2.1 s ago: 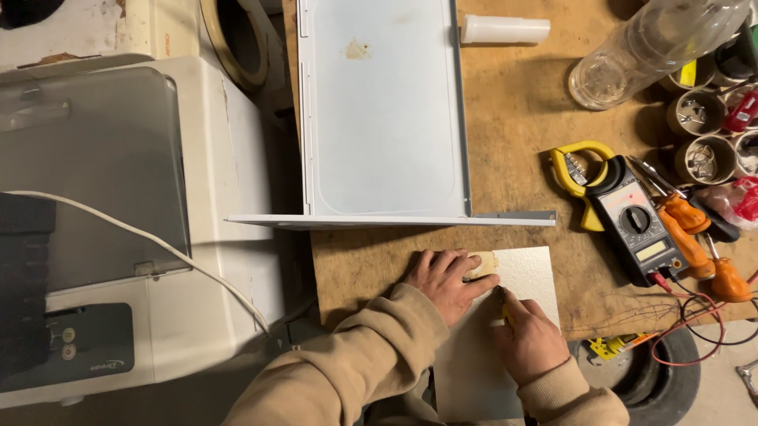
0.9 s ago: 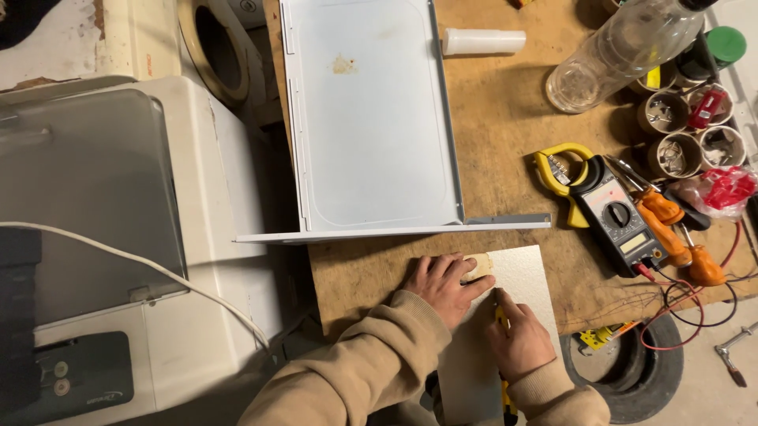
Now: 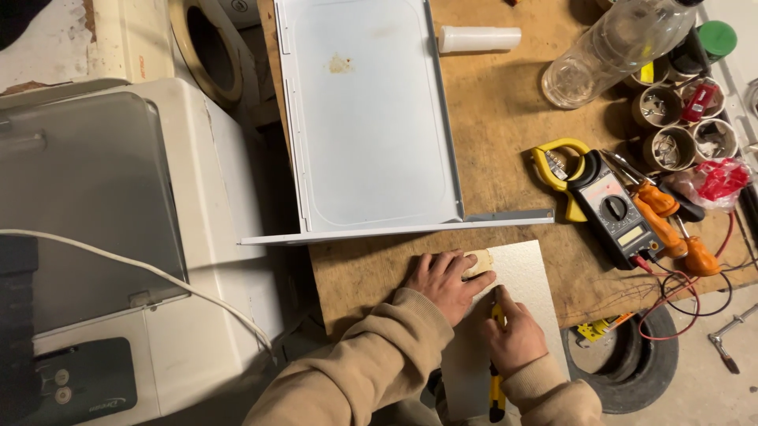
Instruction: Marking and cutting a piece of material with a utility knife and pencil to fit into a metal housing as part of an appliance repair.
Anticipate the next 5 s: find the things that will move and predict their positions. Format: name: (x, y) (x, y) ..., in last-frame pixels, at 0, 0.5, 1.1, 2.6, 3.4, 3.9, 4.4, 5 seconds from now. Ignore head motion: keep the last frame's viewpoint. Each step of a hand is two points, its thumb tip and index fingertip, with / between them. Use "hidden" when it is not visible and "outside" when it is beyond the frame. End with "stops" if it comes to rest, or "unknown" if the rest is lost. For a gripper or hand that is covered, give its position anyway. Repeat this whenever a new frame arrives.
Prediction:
yellow utility knife: (497, 355) (475, 352) (515, 354) (511, 312) (510, 349) (509, 352) (514, 301) (522, 328)
right hand: (492, 325)/(502, 289) (484, 317)/(501, 291) (526, 331)/(532, 308) (510, 314)/(503, 285) (501, 321)/(503, 287) (506, 319)/(509, 287) (508, 303)/(502, 271) (505, 300)/(503, 273)

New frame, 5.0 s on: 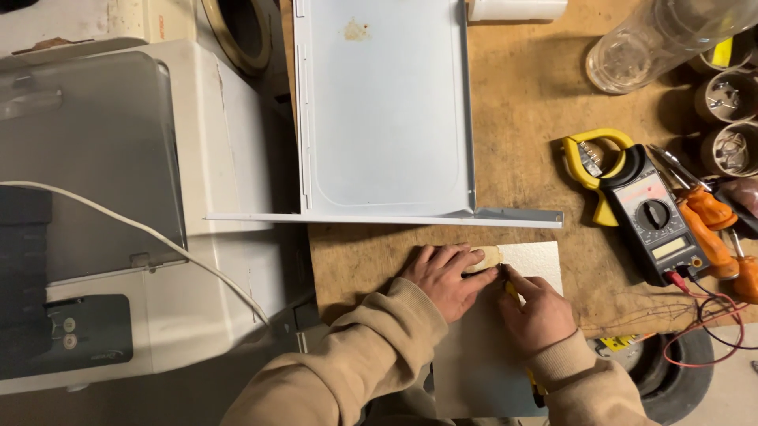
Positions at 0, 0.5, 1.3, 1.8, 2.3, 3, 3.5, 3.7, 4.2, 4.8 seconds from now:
yellow utility knife: (522, 331) (524, 333) (526, 336) (527, 337) (541, 336) (528, 335) stops
right hand: (507, 300)/(509, 271) (511, 294)/(508, 271) (509, 297)/(502, 277) (510, 299)/(502, 279) (527, 306)/(522, 271) (513, 297)/(510, 268) (515, 297)/(511, 268) (514, 295)/(510, 267) (513, 299)/(509, 270) (513, 303)/(509, 271)

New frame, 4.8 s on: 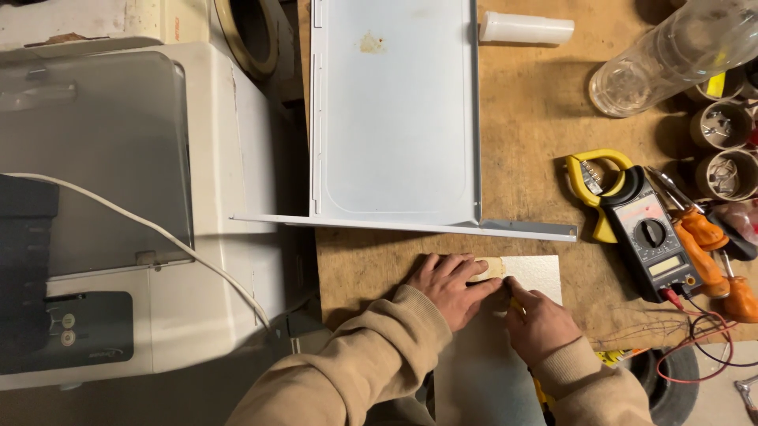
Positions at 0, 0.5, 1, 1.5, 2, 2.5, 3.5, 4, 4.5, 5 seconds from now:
yellow utility knife: (527, 348) (529, 327) (526, 326) (524, 326) (526, 326) (529, 329) (527, 333) (523, 326) stops
left hand: (475, 297)/(496, 279) (475, 298)/(490, 285) (473, 299)/(489, 288) stops
right hand: (515, 313)/(512, 281) (515, 292)/(516, 262) (511, 289)/(513, 260) (511, 288)/(512, 260) (511, 288)/(509, 259) (511, 294)/(510, 264) (508, 301)/(508, 269) (513, 287)/(512, 261) stops

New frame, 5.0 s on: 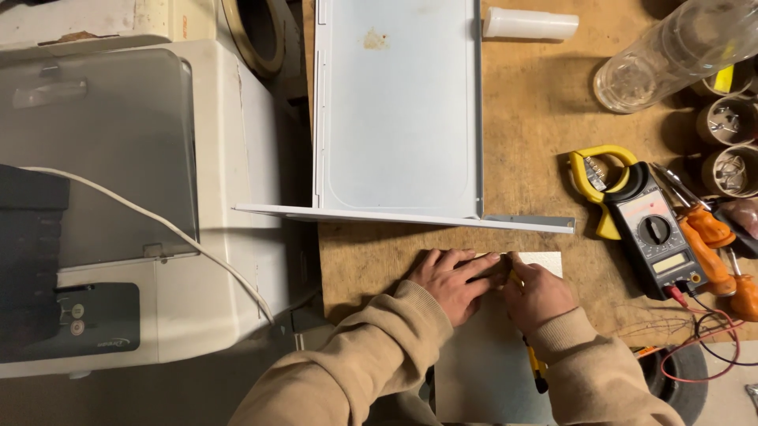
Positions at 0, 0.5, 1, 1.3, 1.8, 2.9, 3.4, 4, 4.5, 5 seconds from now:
yellow utility knife: (525, 323) (524, 324) (527, 325) (527, 326) (555, 324) (579, 261) (584, 257) hidden hidden hidden
left hand: (476, 297)/(484, 284) (474, 298)/(483, 284) (476, 297)/(486, 282) (475, 298)/(486, 281) (477, 293)/(499, 275) (473, 294)/(490, 284) stops
right hand: (510, 286)/(511, 257) (511, 287)/(511, 260) (513, 289)/(512, 261) (510, 293)/(512, 262) (538, 290)/(534, 259) (521, 264)/(511, 248) (506, 258)/(502, 247) (509, 267)/(504, 252) stops

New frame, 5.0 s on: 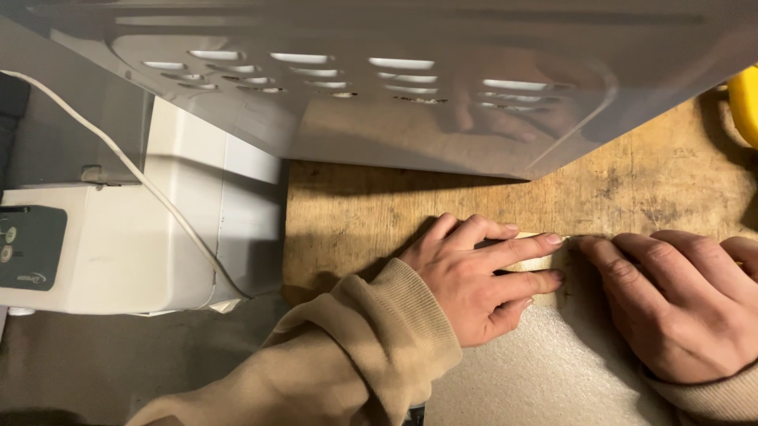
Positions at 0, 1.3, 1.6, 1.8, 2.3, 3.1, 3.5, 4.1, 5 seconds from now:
yellow utility knife: hidden hidden hidden hidden hidden (637, 332) (625, 303) hidden hidden
left hand: (515, 292)/(550, 282) (519, 290)/(552, 282) (518, 296)/(554, 285) (522, 296)/(557, 286) (525, 293)/(559, 283) (533, 295)/(569, 276) (544, 288)/(597, 250) (535, 298)/(590, 259) (538, 295)/(578, 265)
right hand: (603, 258)/(593, 230) (606, 262)/(595, 233) (609, 262)/(598, 235) (610, 261)/(599, 234) (610, 263)/(602, 232) (634, 306)/(649, 279) (625, 292)/(632, 264) (612, 300)/(625, 260) (613, 301)/(629, 267)

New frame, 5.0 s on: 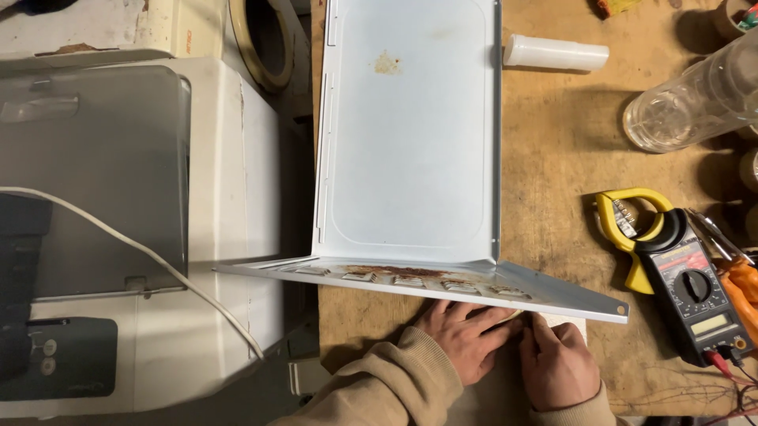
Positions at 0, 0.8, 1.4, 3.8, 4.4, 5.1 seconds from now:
yellow utility knife: hidden hidden hidden outside (705, 419) (593, 404)
left hand: (490, 347)/(510, 327) (476, 349)/(510, 329) (478, 347)/(511, 329) (499, 347)/(525, 330) (498, 347)/(525, 327) (496, 343)/(518, 321)
right hand: (530, 336)/(537, 313) (529, 334)/(533, 311) (528, 335)/(534, 315) outside (681, 384)/(684, 380) (552, 346)/(568, 333)

